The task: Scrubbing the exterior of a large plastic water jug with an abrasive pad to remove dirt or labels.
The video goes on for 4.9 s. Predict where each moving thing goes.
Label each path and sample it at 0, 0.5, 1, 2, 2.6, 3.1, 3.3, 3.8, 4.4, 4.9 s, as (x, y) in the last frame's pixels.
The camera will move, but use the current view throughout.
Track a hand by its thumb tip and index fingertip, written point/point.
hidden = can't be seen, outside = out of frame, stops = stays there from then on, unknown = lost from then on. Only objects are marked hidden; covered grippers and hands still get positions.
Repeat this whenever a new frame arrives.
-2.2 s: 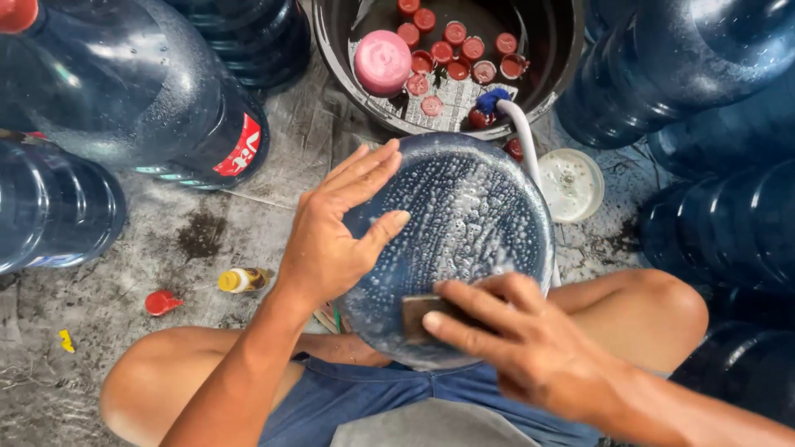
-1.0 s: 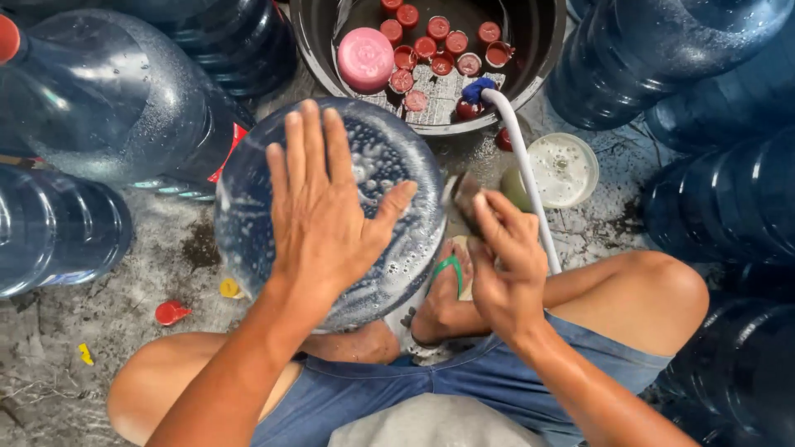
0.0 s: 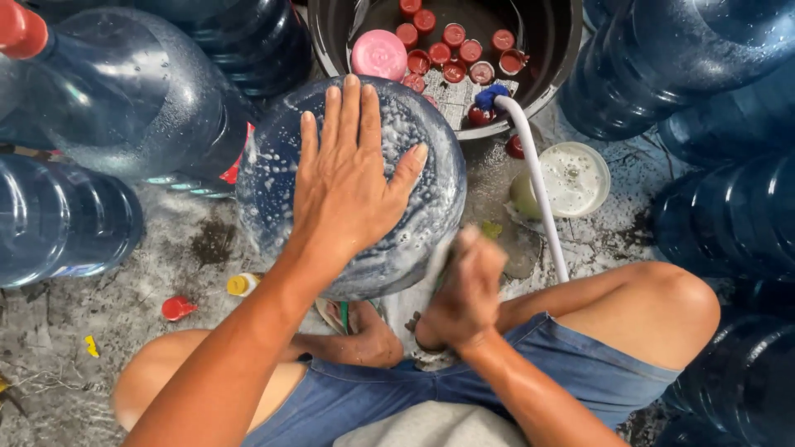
large blue plastic water jug: (352, 186) (362, 197) (366, 221) (373, 228) (371, 245) (370, 245) (367, 236) (360, 239) (351, 226) (356, 248)
dark abrasive scrubbing pad: (447, 255) (483, 211) (464, 231) (481, 201) (453, 229) (424, 317) (475, 204) (460, 305) (417, 288) (462, 230)
left hand: (419, 149)/(366, 86) (432, 194)/(435, 123) (424, 241)/(410, 155) (413, 227)/(411, 159) (402, 245)/(415, 185) (399, 245)/(419, 187) (396, 239)/(420, 184) (385, 238)/(418, 195) (394, 238)/(416, 185) (400, 272)/(412, 207)
right hand: (452, 278)/(465, 259) (489, 248)/(507, 213) (428, 327)/(486, 225) (545, 244)/(491, 200) (465, 316)/(465, 229) (478, 353)/(435, 318) (513, 232)/(486, 203) (486, 349)/(474, 305) (464, 332)/(434, 291) (533, 252)/(475, 220)

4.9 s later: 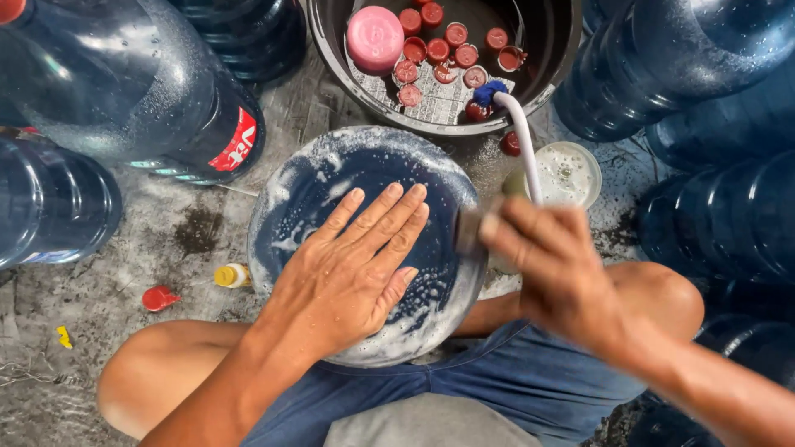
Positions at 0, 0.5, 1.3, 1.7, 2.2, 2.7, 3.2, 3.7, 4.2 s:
large blue plastic water jug: (368, 246) (364, 251) (352, 247) (340, 221) (400, 224) (394, 231) (338, 207) (334, 166) (338, 175)
dark abrasive scrubbing pad: (472, 231) (451, 291) (451, 164) (437, 206) (412, 289) (463, 156) (421, 273) (449, 211) (417, 258)
left hand: (411, 272)/(427, 206) (407, 282)/(428, 220) (400, 267)/(413, 204) (386, 231)/(397, 168) (388, 226)/(411, 173) (358, 240)/(393, 190) (385, 222)/(349, 144) (392, 139)/(349, 85) (398, 168)/(361, 106)
right hand: (539, 255)/(489, 221) (510, 316)/(466, 290) (517, 213)/(451, 158) (416, 300)/(455, 207) (492, 334)/(420, 285) (521, 219)/(465, 158) (441, 308)/(434, 274) (446, 230)/(465, 216) (426, 274)/(428, 265)

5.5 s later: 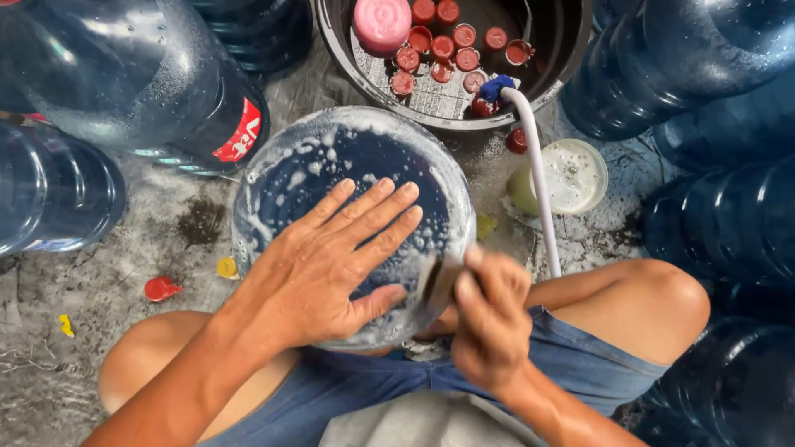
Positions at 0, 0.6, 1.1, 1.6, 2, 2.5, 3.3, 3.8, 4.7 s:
large blue plastic water jug: (354, 227) (357, 241) (362, 255) (327, 251) (335, 244) (354, 246) (353, 245) (359, 249) (346, 240)
dark abrasive scrubbing pad: (439, 283) (472, 214) (493, 219) (446, 255) (433, 245) (485, 254) (472, 216) (420, 325) (479, 205)
left hand: (404, 291)/(419, 210) (403, 312)/(429, 235) (395, 335)/(435, 262) (369, 237)/(330, 162) (390, 242)/(371, 162) (405, 272)/(427, 194) (407, 277)/(429, 196) (390, 251)/(396, 180) (377, 254)/(391, 181)
right hand: (457, 317)/(462, 285) (491, 248)/(490, 210) (503, 250)/(509, 212) (454, 295)/(460, 267) (468, 287)/(451, 249) (486, 279)/(500, 247) (508, 255)/(486, 218) (476, 366)/(430, 329) (487, 242)/(492, 200)

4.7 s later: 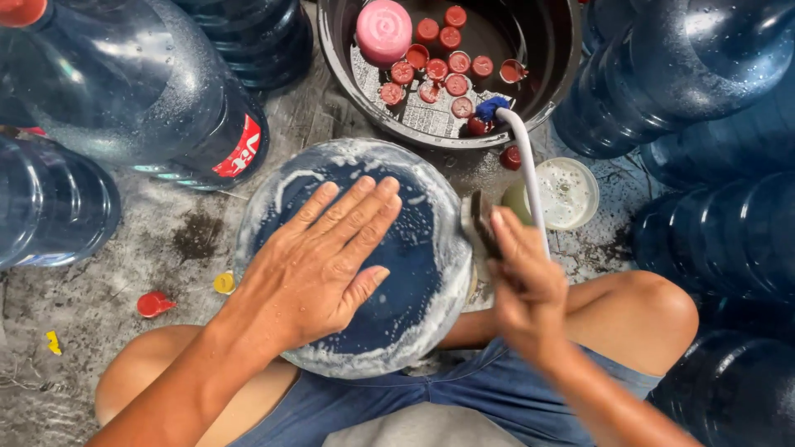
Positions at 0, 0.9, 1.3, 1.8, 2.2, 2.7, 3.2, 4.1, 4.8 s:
large blue plastic water jug: (354, 257) (362, 274) (406, 289) (403, 284) (425, 304) (377, 269) (421, 283) (412, 231) (394, 230)
dark abrasive scrubbing pad: (482, 223) (490, 266) (367, 167) (397, 158) (357, 204) (497, 272) (303, 221) (334, 237) (459, 191)
left hand: (384, 271)/(399, 201) (417, 317)/(436, 242) (462, 343)/(479, 271) (465, 334)/(474, 266) (484, 352)/(508, 279) (441, 299)/(453, 227) (488, 320)/(492, 259) (444, 349)/(427, 298) (424, 348)/(406, 309)
right hand: (489, 259)/(496, 219) (506, 294)/(502, 260) (429, 197)/(357, 156) (461, 208)/(385, 154) (421, 197)/(336, 198) (510, 302)/(516, 275) (351, 219)/(290, 234) (403, 242)/(341, 232) (537, 226)/(468, 183)

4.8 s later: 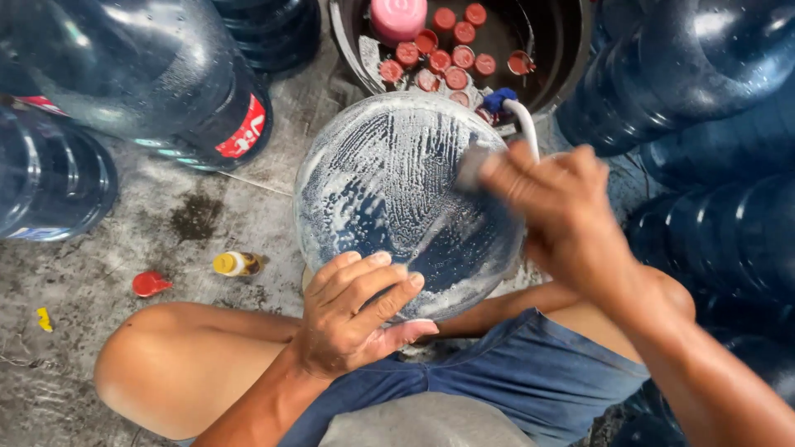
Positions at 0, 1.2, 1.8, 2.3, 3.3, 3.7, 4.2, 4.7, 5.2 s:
large blue plastic water jug: (409, 206) (449, 226) (455, 216) (488, 236) (377, 219) (387, 220) (386, 229) stops
dark abrasive scrubbing pad: (475, 170) (353, 209) (544, 126) (604, 149) (572, 170) (567, 191) (460, 218) (468, 180) (419, 188)
left hand: (434, 325)/(418, 284) (480, 346)/(460, 310) (299, 191)/(283, 177) (315, 200)/(339, 194) (268, 210)/(248, 208) (302, 226)/(270, 216) (295, 245)/(267, 243) (300, 259)/(268, 255) (294, 263)/(268, 252)
right hand: (550, 208)/(485, 160) (434, 250)/(364, 211) (561, 155)/(562, 108) (622, 170)/(621, 133) (584, 177)/(582, 177) (584, 195)/(578, 193) (454, 242)/(466, 220) (473, 199)/(471, 176) (432, 223)/(418, 191)

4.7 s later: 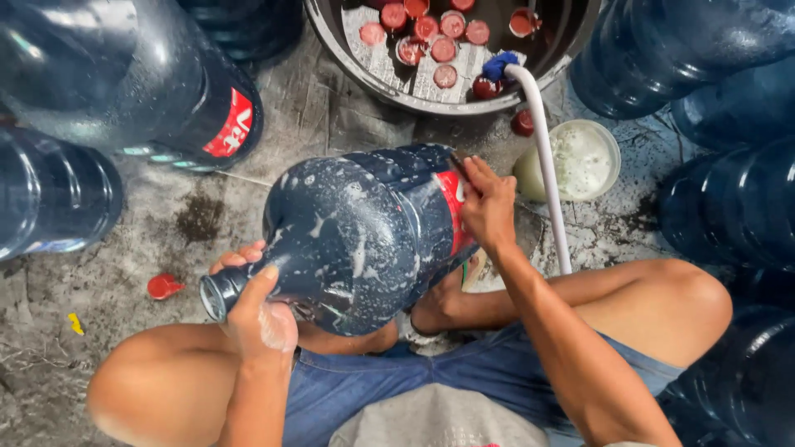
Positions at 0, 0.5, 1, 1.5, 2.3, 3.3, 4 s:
large blue plastic water jug: (363, 236) (363, 235) (361, 233) (366, 224) (398, 203) (372, 197) (377, 216)
dark abrasive scrubbing pad: (462, 166) (399, 184) (452, 172) (583, 149) (492, 151) (455, 207) (420, 204)
left hand: (277, 269)/(242, 268) (271, 274)/(241, 265) (275, 264)/(245, 256) (379, 211)/(348, 199) (412, 225)/(388, 164) (391, 154)/(378, 146) (371, 136)/(343, 111)
right hand: (469, 187)/(465, 161) (417, 220)/(398, 187) (452, 192)/(446, 168) (590, 162)/(580, 147) (496, 187)/(495, 142) (464, 250)/(467, 212) (466, 249)/(428, 212)

